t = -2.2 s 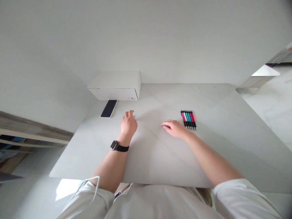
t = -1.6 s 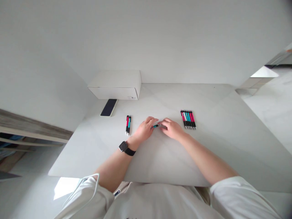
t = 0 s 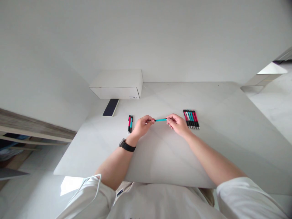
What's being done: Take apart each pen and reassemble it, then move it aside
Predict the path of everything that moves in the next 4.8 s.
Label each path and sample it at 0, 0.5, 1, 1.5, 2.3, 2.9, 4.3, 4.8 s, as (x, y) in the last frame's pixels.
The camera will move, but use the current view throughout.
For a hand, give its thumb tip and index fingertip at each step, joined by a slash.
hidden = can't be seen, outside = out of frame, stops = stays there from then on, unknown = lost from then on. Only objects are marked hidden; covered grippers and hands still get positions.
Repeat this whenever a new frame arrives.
teal pen barrel: (161, 120) (160, 120) (161, 119) (161, 119) (161, 120) (161, 120) (169, 115) (175, 115)
left hand: (155, 121)/(154, 122) (154, 120)/(154, 120) (154, 120)/(154, 119) (154, 120)/(154, 119) (155, 120)/(154, 120) (154, 120)/(154, 120) (153, 118)/(152, 118) (151, 116)/(150, 116)
right hand: (168, 119)/(166, 119) (168, 119)/(167, 120) (168, 120)/(167, 121) (167, 120)/(167, 118) (168, 120)/(167, 121) (167, 121)/(166, 119) (175, 114)/(175, 112) (180, 112)/(180, 112)

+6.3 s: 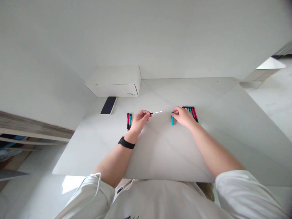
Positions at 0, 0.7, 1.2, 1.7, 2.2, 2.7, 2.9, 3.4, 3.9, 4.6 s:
black pen grip section: (151, 113) (152, 114) (153, 117) (152, 117) (151, 119) stops
white ink refill: (157, 113) (159, 114) (160, 116) (161, 115) (163, 114) (163, 115) (167, 113) (163, 119) stops
left hand: (150, 114)/(150, 114) (151, 114)/(151, 115) (155, 118)/(154, 117) (154, 118)/(153, 117) (153, 120)/(156, 118) stops
right hand: (172, 115)/(173, 114) (171, 114)/(172, 113) (166, 119)/(164, 117) (169, 115)/(168, 116) (171, 113)/(170, 114) (171, 111)/(171, 113) (174, 107)/(175, 109) (161, 112)/(167, 114) (164, 109)/(167, 112) (158, 118)/(158, 118)

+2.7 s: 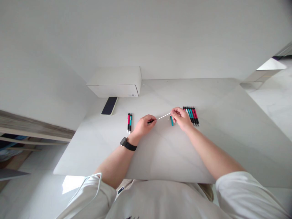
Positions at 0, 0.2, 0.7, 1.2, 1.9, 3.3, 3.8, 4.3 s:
black pen grip section: (151, 122) (150, 120) (149, 120) (150, 120) (150, 121) (155, 126) (160, 119) (160, 119)
silver pen tip cone: hidden hidden hidden hidden hidden (151, 127) (156, 119) (155, 119)
left hand: (156, 122)/(157, 121) (154, 120)/(155, 120) (153, 119)/(154, 119) (154, 119)/(155, 120) (155, 120)/(156, 120) (160, 128)/(160, 119) (156, 120)/(156, 118) (157, 120)/(155, 120)
right hand: (172, 111)/(172, 113) (175, 107)/(175, 110) (161, 113)/(167, 114) (164, 110)/(168, 112) (158, 118)/(158, 118) (160, 123)/(162, 127) (166, 117)/(166, 121) (165, 120)/(165, 120)

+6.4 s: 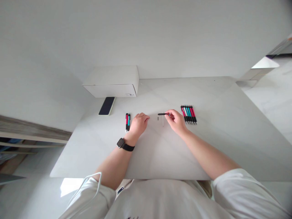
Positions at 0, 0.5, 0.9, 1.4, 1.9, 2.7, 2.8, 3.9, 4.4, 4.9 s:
black pen grip section: (162, 114) (157, 116) (154, 119) (153, 119) (153, 119) (153, 119) (153, 119) (159, 117) (159, 120) (159, 120)
silver pen tip cone: (149, 118) (148, 119) (148, 119) (148, 119) (148, 119) (147, 119) (147, 119) (154, 117) (155, 119) (155, 120)
left hand: (147, 119)/(151, 119) (144, 119)/(148, 110) (143, 117)/(146, 109) (149, 119)/(152, 113) (157, 131)/(158, 129) (147, 119)/(148, 116) (148, 120)/(148, 119) (153, 118)/(152, 117) (154, 120)/(154, 119) (155, 120)/(155, 120)
right hand: (166, 116)/(166, 114) (160, 114)/(159, 113) (153, 116)/(154, 117) (166, 105)/(164, 103) (169, 137)/(166, 136) (166, 124)/(163, 124) (163, 119)/(160, 119) (164, 118)/(162, 117) (164, 121)/(161, 120) (165, 121)/(162, 120)

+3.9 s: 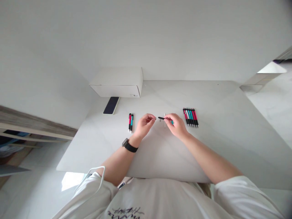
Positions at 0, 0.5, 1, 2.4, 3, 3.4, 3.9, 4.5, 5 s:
black pen grip section: (162, 118) (161, 121) (161, 121) (162, 121) (162, 121) (159, 120) (156, 115) (153, 114) (154, 114)
silver pen tip cone: (156, 118) (157, 120) (157, 121) (157, 121) (158, 121) (155, 121) (151, 118) stops
right hand: (166, 120)/(164, 119) (166, 123)/(163, 121) (166, 123)/(164, 122) (166, 123)/(165, 119) (166, 123)/(164, 121) (164, 122)/(163, 119) (161, 121)/(161, 119) (155, 146)/(154, 139) (159, 130)/(158, 131)

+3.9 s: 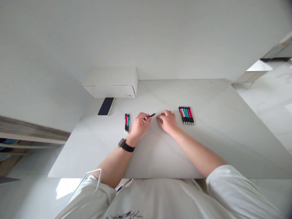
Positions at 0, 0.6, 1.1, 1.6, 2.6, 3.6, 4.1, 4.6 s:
white ink refill: (161, 116) (161, 116) (161, 116) (161, 116) (161, 116) (172, 109) (169, 110) (164, 113)
right hand: (158, 120)/(158, 118) (152, 146)/(152, 139) (156, 129)/(155, 130) (163, 118)/(162, 117) (162, 124)/(161, 122) (168, 111)/(167, 111) (165, 114)/(163, 114) (165, 114)/(163, 111)

